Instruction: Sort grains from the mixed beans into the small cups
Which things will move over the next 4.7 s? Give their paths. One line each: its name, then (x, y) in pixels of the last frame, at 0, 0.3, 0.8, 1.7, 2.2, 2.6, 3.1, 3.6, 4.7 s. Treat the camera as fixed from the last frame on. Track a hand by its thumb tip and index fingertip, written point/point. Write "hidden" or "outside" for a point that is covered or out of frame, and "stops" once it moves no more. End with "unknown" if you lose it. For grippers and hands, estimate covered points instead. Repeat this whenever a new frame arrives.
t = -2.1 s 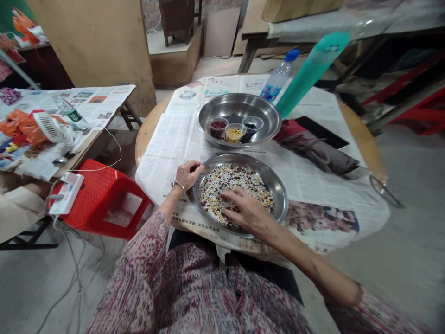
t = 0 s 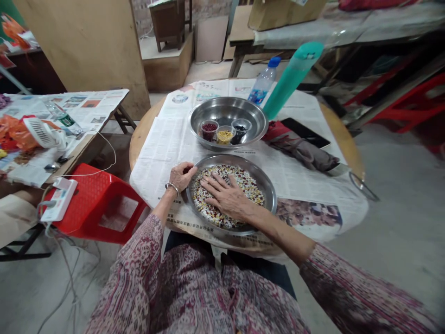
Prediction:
right hand: (205, 198)/(199, 185) (217, 187)/(220, 168) (199, 208)/(190, 190) (206, 199)/(205, 177) (207, 195)/(210, 173) (204, 204)/(197, 184) (211, 206)/(205, 186) (224, 195)/(219, 197) (220, 135)/(216, 136)

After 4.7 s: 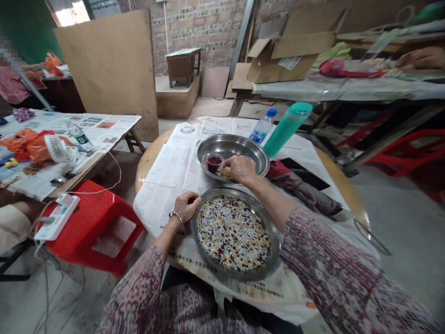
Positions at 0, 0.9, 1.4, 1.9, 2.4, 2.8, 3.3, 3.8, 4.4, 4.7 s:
right hand: (226, 168)/(223, 168) (226, 224)/(221, 226) (208, 233)/(204, 211) (211, 222)/(215, 200) (220, 228)/(220, 205) (219, 236)/(221, 214) (233, 245)/(224, 233) (249, 180)/(243, 180) (242, 165)/(242, 163) (242, 164)/(241, 165)

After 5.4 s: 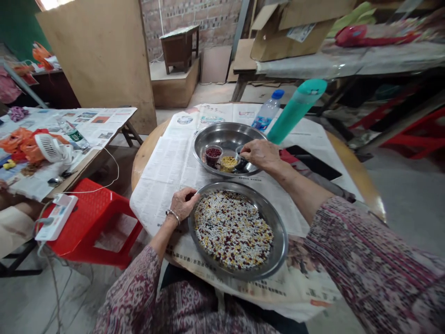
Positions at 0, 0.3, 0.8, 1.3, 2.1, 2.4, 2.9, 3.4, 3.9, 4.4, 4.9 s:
left hand: (198, 195)/(199, 196) (198, 194)/(198, 195) (198, 195)/(198, 196) (197, 194)/(197, 194) (197, 194)/(198, 195) (197, 194)/(197, 195) (195, 195)/(194, 191) (229, 232)/(222, 207) (246, 239)/(248, 236) (234, 229)/(236, 231) (235, 180)/(236, 168)
right hand: (242, 153)/(240, 153) (241, 154)/(239, 154) (230, 201)/(229, 205) (231, 205)/(227, 199) (238, 204)/(232, 202) (207, 204)/(207, 199) (250, 235)/(242, 229) (257, 245)/(252, 241) (266, 246)/(258, 236) (259, 245)/(260, 248) (261, 244)/(257, 236)

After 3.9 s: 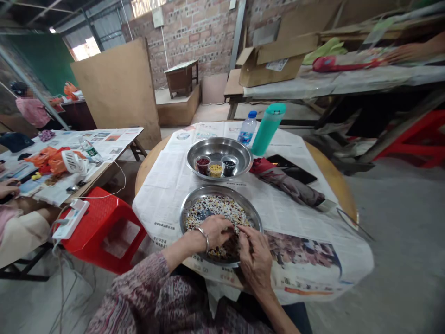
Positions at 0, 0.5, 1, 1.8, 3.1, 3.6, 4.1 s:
left hand: (230, 234)/(233, 232) (218, 225)/(221, 227) (214, 181)/(215, 172) (231, 236)/(236, 231) (215, 247)/(217, 230) (238, 233)/(243, 216) (230, 218)/(235, 217)
right hand: (242, 236)/(237, 229) (237, 236)/(239, 240) (239, 235)/(238, 231) (242, 235)/(241, 228) stops

